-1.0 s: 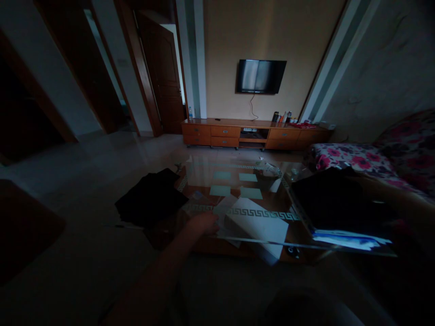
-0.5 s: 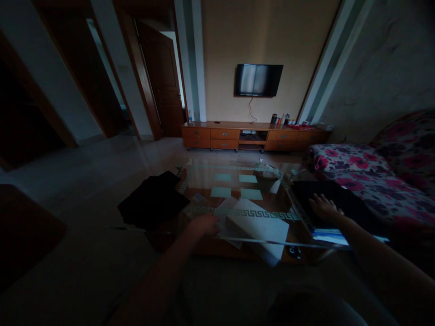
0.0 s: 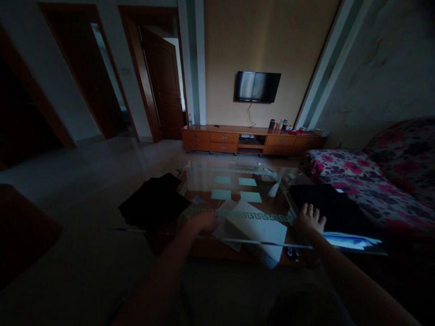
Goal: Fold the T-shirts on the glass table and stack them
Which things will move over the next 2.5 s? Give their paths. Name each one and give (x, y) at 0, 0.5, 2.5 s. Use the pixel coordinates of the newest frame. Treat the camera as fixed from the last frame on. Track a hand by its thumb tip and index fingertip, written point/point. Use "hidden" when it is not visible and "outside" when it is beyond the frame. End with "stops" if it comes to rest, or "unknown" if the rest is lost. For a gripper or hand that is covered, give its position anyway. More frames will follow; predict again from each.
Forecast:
black T-shirt with pink and white chest print: (154, 204) (154, 202) (243, 228)
left hand: (217, 224)/(217, 222) (170, 211)/(168, 206) (222, 192)/(227, 192)
right hand: (298, 214)/(306, 205) (269, 209)/(277, 203) (260, 208)/(249, 190)

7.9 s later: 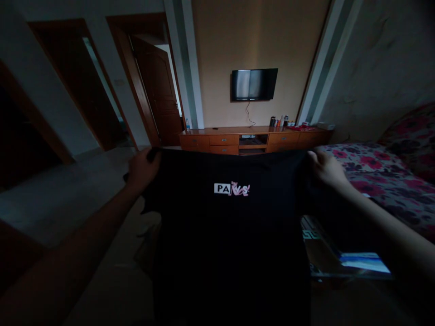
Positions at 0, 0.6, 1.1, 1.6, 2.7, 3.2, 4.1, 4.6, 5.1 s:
black T-shirt with pink and white chest print: (231, 231) (234, 231) (230, 246) (232, 248) (235, 247) stops
left hand: (161, 157)/(157, 155) (205, 215)/(202, 205) (197, 240)/(190, 224) (198, 230)/(196, 217) (200, 225)/(195, 213) unknown
right hand: (308, 156)/(312, 165) (260, 209)/(263, 202) (259, 228)/(263, 215) (260, 231)/(265, 218) (270, 224)/(280, 213) (261, 227)/(266, 216) unknown

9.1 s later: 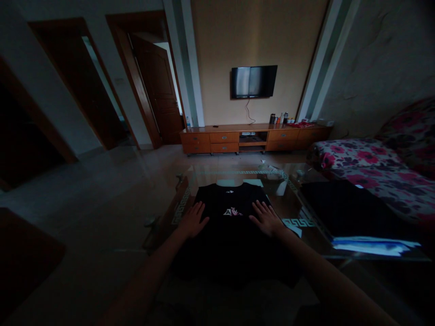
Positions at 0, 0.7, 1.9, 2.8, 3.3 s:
black T-shirt with pink and white chest print: (232, 232) (233, 230) (234, 229) (234, 212) (233, 211)
left hand: (208, 218)/(205, 206) (209, 201)/(204, 189) (203, 226)/(201, 211) (212, 189)/(210, 182) (218, 192)/(216, 192)
right hand: (251, 218)/(254, 205) (249, 198)/(256, 189) (263, 221)/(265, 209) (255, 186)/(257, 179) (249, 189)/(251, 187)

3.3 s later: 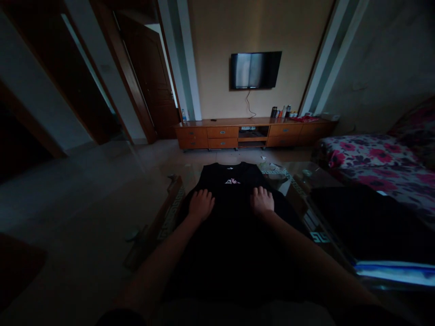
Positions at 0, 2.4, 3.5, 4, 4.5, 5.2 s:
black T-shirt with pink and white chest print: (232, 222) (237, 241) (239, 233) (242, 284) (235, 266) (234, 244)
left hand: (215, 199)/(213, 198) (166, 245)/(165, 242) (150, 250)/(156, 239) outside (140, 243)/(149, 232) (170, 230)/(175, 227)
right hand: (251, 196)/(254, 192) (339, 253)/(332, 237) (369, 251)/(351, 239) (418, 290)/(390, 266) (339, 227)/(330, 226) (311, 233)/(301, 224)

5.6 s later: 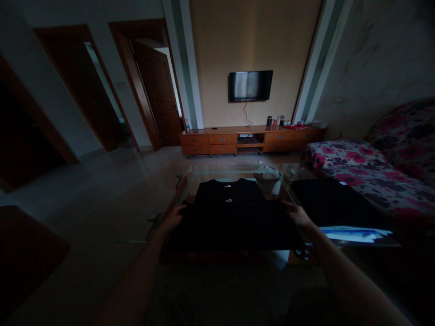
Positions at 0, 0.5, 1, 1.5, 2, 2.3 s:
left hand: (182, 218)/(188, 206) (184, 217)/(188, 206) (203, 218)/(202, 208) (218, 222)/(217, 212) (227, 229)/(225, 214) (214, 226)/(208, 211)
right hand: (285, 213)/(279, 203) (280, 212)/(277, 199) (263, 219)/(263, 207) (244, 215)/(249, 206) (229, 223)/(232, 211) (250, 222)/(255, 208)

